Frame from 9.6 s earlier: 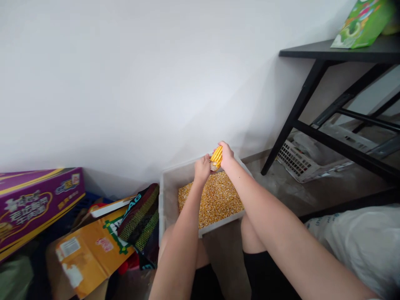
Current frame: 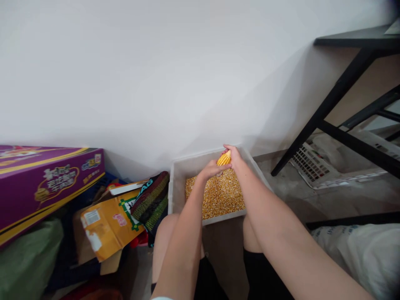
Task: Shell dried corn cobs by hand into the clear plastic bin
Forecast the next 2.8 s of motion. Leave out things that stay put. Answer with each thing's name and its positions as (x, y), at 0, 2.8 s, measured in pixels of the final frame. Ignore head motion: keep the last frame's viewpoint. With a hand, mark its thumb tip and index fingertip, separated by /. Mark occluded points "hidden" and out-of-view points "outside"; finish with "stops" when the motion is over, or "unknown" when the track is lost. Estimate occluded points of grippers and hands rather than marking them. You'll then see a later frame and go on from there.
left hand: (230, 166)/(228, 166) (220, 174)/(214, 167)
right hand: (223, 146)/(226, 150) (236, 148)/(234, 149)

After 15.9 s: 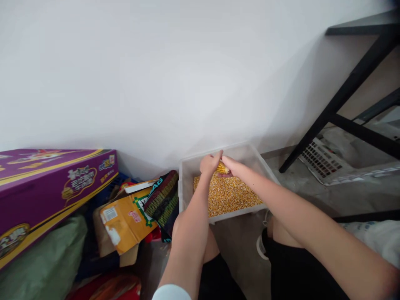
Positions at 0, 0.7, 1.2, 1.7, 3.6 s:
yellow dried corn cob: (223, 168) (230, 169) (230, 172) (230, 173) (233, 172)
left hand: (221, 150)/(217, 160) (217, 151)/(222, 160) (221, 153)/(227, 162) (220, 154)/(226, 163) (225, 152)/(227, 160)

